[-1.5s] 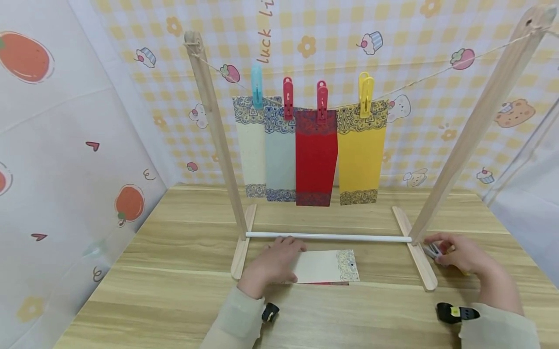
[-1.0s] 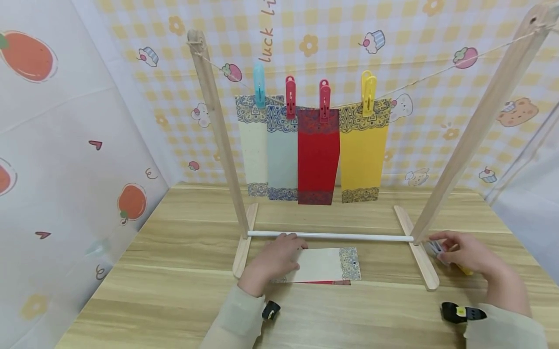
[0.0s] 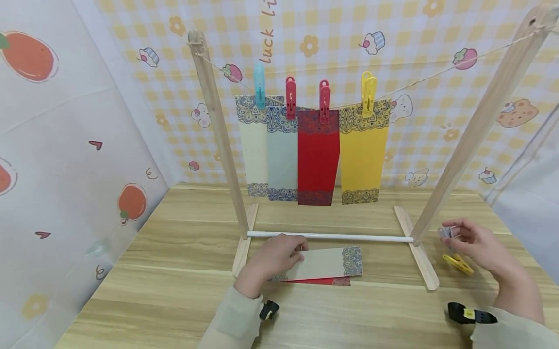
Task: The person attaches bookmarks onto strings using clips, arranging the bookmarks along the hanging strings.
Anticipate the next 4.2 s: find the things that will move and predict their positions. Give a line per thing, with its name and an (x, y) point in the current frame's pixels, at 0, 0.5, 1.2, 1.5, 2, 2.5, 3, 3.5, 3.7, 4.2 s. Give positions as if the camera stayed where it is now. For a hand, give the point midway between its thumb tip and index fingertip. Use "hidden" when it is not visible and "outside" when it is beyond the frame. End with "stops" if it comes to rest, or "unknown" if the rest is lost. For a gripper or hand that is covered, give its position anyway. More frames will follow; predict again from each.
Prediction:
cream bookmark with lace pattern: (320, 264) (322, 264) (329, 259) (333, 255) (343, 247) (347, 238) (355, 222) (363, 207) (367, 199) (371, 185)
gray clothespin: (447, 234) (460, 226) (473, 220) (478, 216) (477, 210) (448, 207) (428, 189) (429, 158) (433, 141) (431, 108)
left hand: (303, 256) (305, 258) (312, 254) (316, 252) (321, 248) (323, 240) (329, 229) (333, 219) (336, 214) (345, 204)
right hand: (442, 235) (457, 223) (468, 213) (475, 209) (474, 202) (441, 204) (427, 182) (427, 152) (429, 136) (428, 99)

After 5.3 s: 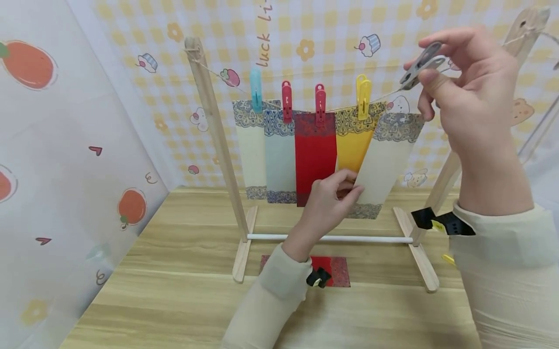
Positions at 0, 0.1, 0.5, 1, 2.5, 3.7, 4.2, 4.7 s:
cream bookmark with lace pattern: (384, 165) (385, 164) (387, 161) (391, 159) (396, 152) (400, 149) stops
gray clothespin: (420, 66) (420, 65) (419, 74) (420, 83) (416, 88) (412, 84) stops
left hand: (361, 188) (362, 187) (364, 185) (366, 183) (369, 185) (322, 229) (300, 244) (285, 259)
right hand: (418, 53) (418, 52) (418, 61) (416, 74) (413, 77) (484, 132) (494, 184) (479, 220)

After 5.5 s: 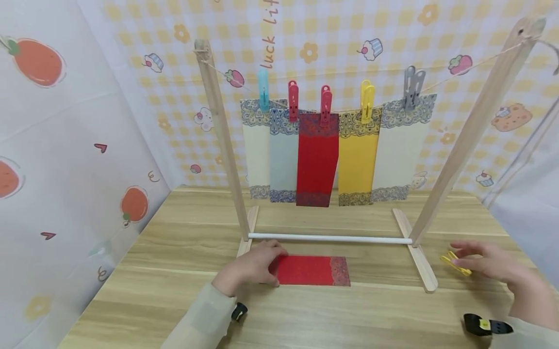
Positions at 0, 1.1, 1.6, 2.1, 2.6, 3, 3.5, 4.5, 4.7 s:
red bookmark with lace pattern: (306, 270) (305, 267) (306, 267) (305, 266) (307, 266) (310, 264) (315, 265) (318, 264) (321, 264)
yellow clothespin: (457, 263) (453, 268) (457, 264) (456, 260) (456, 254) (457, 244) (460, 239) (462, 230) (466, 228)
left hand: (281, 270) (285, 273) (285, 272) (285, 272) (287, 272) (293, 263) (297, 264) (305, 265) (306, 265)
right hand: (453, 252) (445, 264) (449, 260) (449, 257) (449, 249) (453, 240) (454, 235) (456, 227) (461, 223)

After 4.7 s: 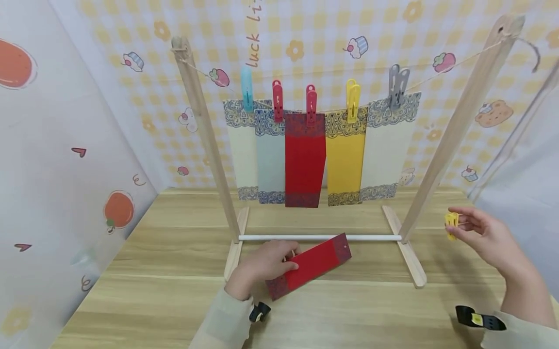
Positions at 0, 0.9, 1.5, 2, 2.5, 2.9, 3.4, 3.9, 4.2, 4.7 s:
red bookmark with lace pattern: (311, 265) (320, 260) (333, 256) (340, 243) (353, 232) (361, 224) (367, 210) (376, 194) (387, 189) (398, 177)
yellow clothespin: (452, 225) (457, 217) (457, 214) (450, 213) (441, 211) (443, 199) (440, 180) (445, 160) (456, 143) (460, 113)
left hand: (297, 266) (305, 263) (314, 262) (319, 252) (330, 243) (335, 235) (343, 226) (353, 214) (363, 209) (373, 197)
right hand: (447, 218) (456, 210) (455, 207) (445, 208) (439, 207) (443, 194) (439, 175) (448, 153) (459, 132) (465, 102)

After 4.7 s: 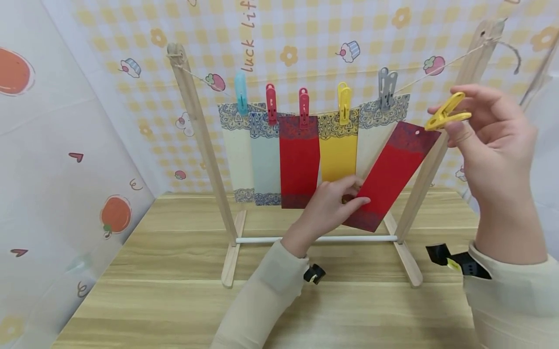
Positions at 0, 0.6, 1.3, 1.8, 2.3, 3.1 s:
red bookmark with lace pattern: (390, 176) (393, 162) (405, 152) (410, 147) (411, 149) hidden
yellow clothespin: (446, 113) (434, 86) (445, 57) (446, 58) (446, 66) hidden
left hand: (367, 197) (371, 187) (383, 178) (387, 175) (388, 176) unknown
right hand: (450, 103) (440, 77) (452, 39) (451, 33) (451, 42) unknown

